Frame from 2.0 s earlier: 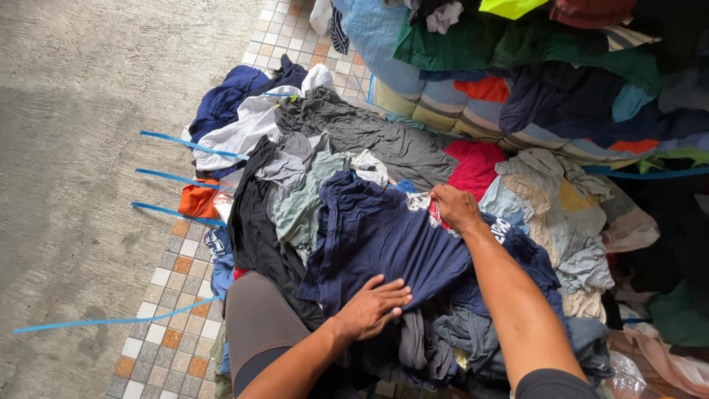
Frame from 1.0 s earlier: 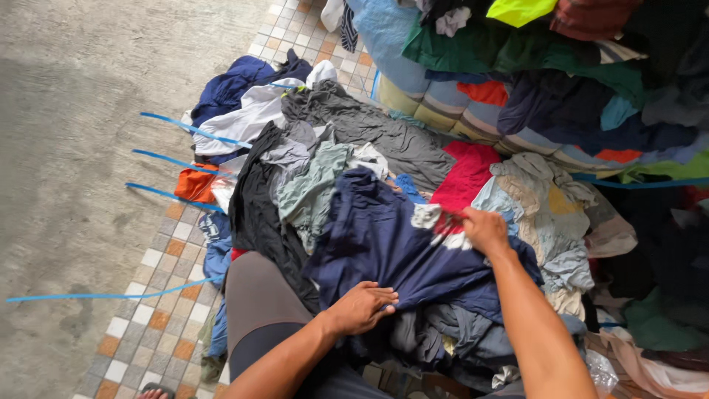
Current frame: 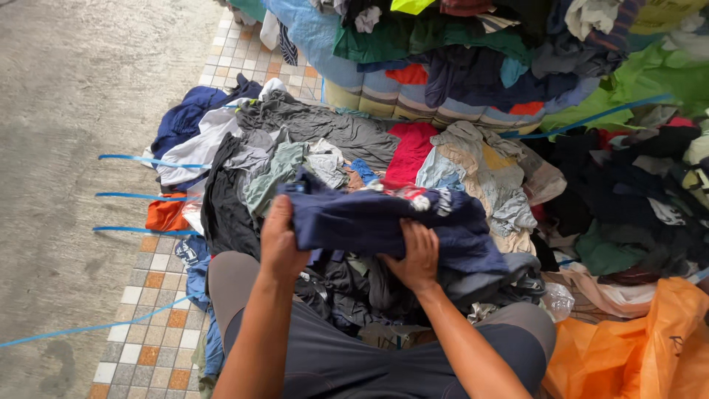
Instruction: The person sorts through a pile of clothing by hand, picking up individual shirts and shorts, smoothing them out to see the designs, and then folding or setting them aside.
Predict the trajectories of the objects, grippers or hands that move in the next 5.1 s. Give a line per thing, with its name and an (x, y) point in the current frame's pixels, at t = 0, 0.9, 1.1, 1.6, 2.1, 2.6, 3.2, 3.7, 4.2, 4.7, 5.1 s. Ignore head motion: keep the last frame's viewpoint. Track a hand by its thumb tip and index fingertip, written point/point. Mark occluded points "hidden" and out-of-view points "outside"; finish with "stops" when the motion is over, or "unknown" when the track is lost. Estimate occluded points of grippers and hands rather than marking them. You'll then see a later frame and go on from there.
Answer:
navy T-shirt with teddy bear print: (388, 224) (391, 191) (386, 232) (386, 230) (390, 228) (388, 230) (392, 227) (390, 230) (395, 233) (432, 148) (391, 198)
left hand: (285, 196)/(300, 204) (256, 206)/(253, 219) (285, 259)/(268, 249) (383, 258)/(382, 228) (384, 256)/(388, 228) (387, 260)/(386, 230) (387, 258)/(388, 226) (304, 245)/(263, 236) (281, 262)/(268, 260) (259, 118)/(254, 98) (237, 247)/(251, 221)
right hand: (379, 259)/(402, 222) (536, 253)/(513, 245) (469, 317)/(467, 298) (395, 182)/(403, 158) (413, 151)/(417, 149) (363, 160)/(366, 163) (438, 215)/(449, 195) (478, 287)/(510, 295) (515, 288)/(522, 289) (611, 167)/(617, 153) (514, 255)/(518, 248)

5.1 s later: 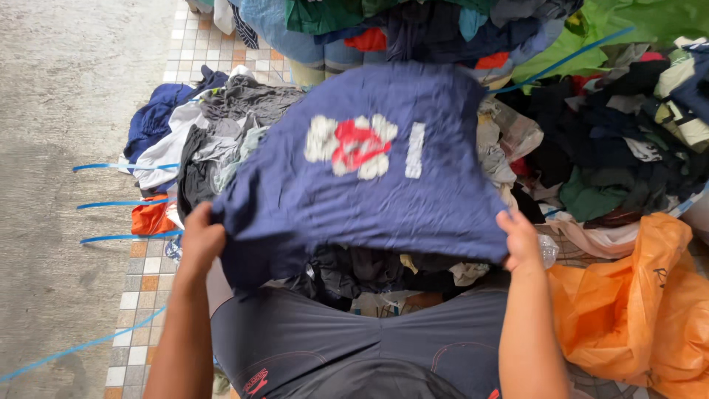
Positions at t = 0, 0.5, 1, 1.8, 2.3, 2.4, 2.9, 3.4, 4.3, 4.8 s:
navy T-shirt with teddy bear print: (366, 172) (356, 196) (355, 174) (361, 201) (375, 216) (375, 219) (373, 223) (370, 228) (375, 237) (335, 233)
left hand: (217, 241)/(228, 213) (260, 270)/(267, 259) (290, 222)/(299, 186) (246, 258)/(251, 261) (326, 160)/(317, 137) (326, 157)/(306, 133) (323, 152)/(290, 132) (266, 228)/(273, 217) (301, 231)/(299, 220) (307, 217)/(323, 230)
right hand: (494, 213)/(499, 206) (480, 256)/(473, 248) (440, 227)/(444, 203) (491, 249)/(468, 249) (446, 188)/(451, 173) (435, 198)/(447, 168) (439, 204)/(450, 180) (502, 235)/(496, 226) (486, 239)/(500, 241) (338, 289)/(346, 258)

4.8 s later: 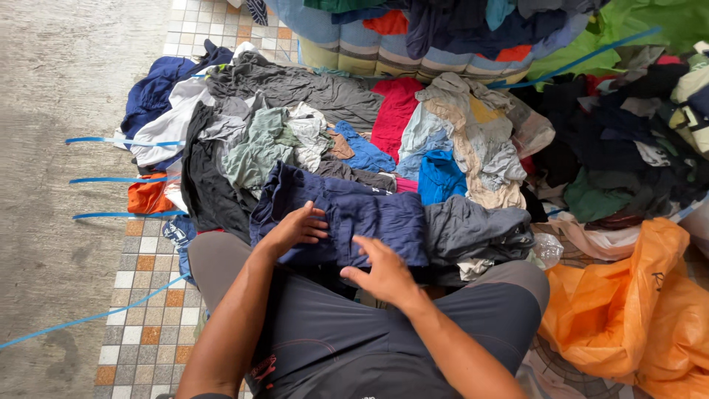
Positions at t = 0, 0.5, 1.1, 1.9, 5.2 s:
navy T-shirt with teddy bear print: (343, 219) (341, 221) (304, 207) (314, 169) outside
left hand: (317, 202)/(331, 217) (335, 225)/(341, 221) (294, 214)/(277, 204) (326, 215)/(319, 195) (356, 195)/(344, 167)
right hand: (347, 277)/(355, 245) (399, 227)/(414, 228) (303, 280)/(304, 254) (367, 226)/(357, 208) (451, 56)/(470, 21)

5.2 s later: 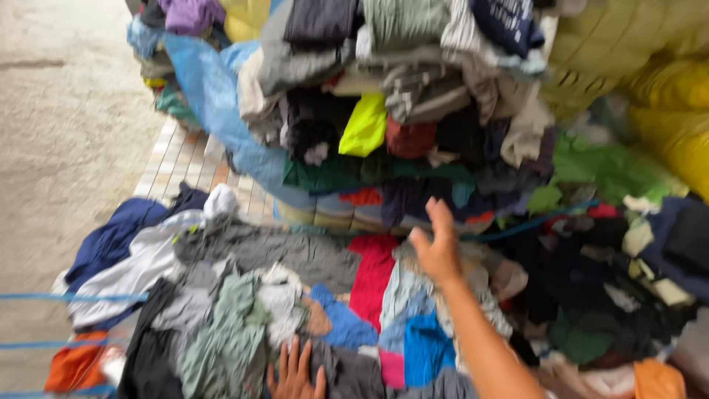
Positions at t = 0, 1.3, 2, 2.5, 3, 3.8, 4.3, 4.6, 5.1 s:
bright blue T-shirt: (428, 349) (423, 341) (403, 366) outside outside outside (390, 335) (353, 376) (340, 350)
left hand: (327, 375)/(313, 343) outside outside outside outside outside (99, 248)/(119, 246) (216, 350)/(200, 318) outside
right hand: (416, 235)/(428, 207) (405, 372)/(429, 345) (384, 389)/(383, 375) outside outside outside (639, 356)/(629, 354) outside outside

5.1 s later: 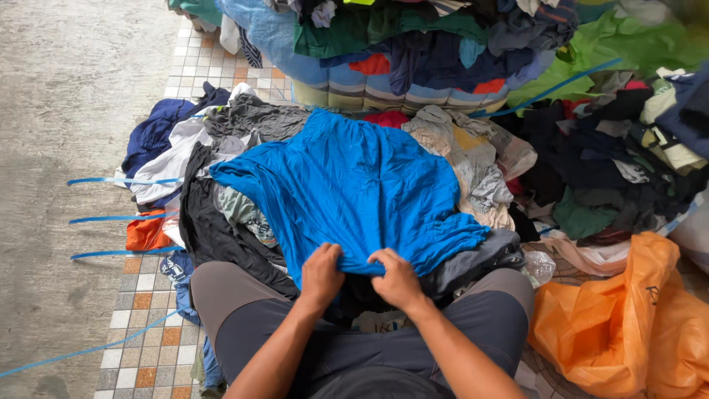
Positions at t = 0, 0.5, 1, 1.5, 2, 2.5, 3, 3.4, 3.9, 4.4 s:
bright blue T-shirt: (354, 188) (356, 196) (376, 210) (426, 151) (374, 228) (363, 197) (361, 215) (368, 215) (365, 221) (360, 223)
left hand: (339, 270)/(344, 260) (290, 279)/(295, 274) (239, 169)/(248, 157) (182, 203)/(207, 190) (246, 309)/(258, 297) (286, 248)/(263, 240) (245, 278)/(235, 247) (368, 251)/(361, 222) (334, 221)/(322, 207) (322, 191)/(341, 155)
right hand: (382, 280)/(371, 265) (522, 223)/(511, 216) (511, 217)/(525, 211) (677, 196)/(663, 196) (548, 292)/(536, 289) (458, 230)/(486, 220) (497, 250)/(497, 236) (363, 251)/(370, 222) (409, 215)/(415, 205) (403, 178)/(384, 153)

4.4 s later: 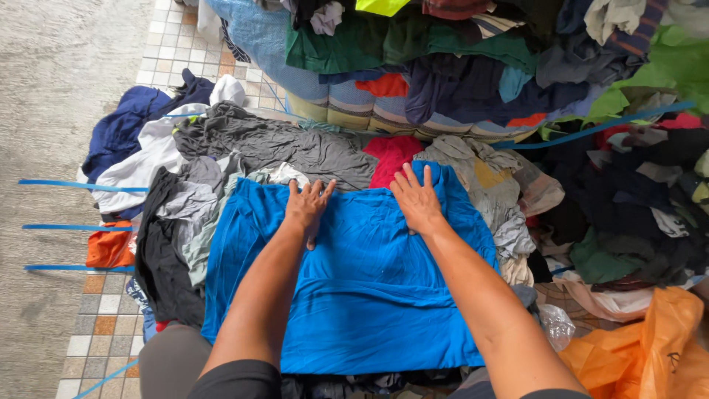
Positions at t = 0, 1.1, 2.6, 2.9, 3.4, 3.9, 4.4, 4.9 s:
bright blue T-shirt: (357, 272) (367, 305) (375, 308) (413, 320) (422, 318) (368, 328) (365, 318) (361, 317)
left hand: (314, 229)/(340, 188) (277, 341)/(275, 327) (273, 312)/(264, 303) (355, 332)/(337, 309) (354, 340)/(343, 337) (308, 395)/(295, 393) (294, 382)/(301, 379) (301, 345)/(288, 335)
right hand: (411, 218)/(391, 188) (451, 379)/(451, 345) (412, 319)/(435, 289) (441, 303)/(463, 283) (326, 311)/(354, 288) (276, 339)/(275, 325) (286, 345)/(283, 328) (362, 303)/(363, 293)

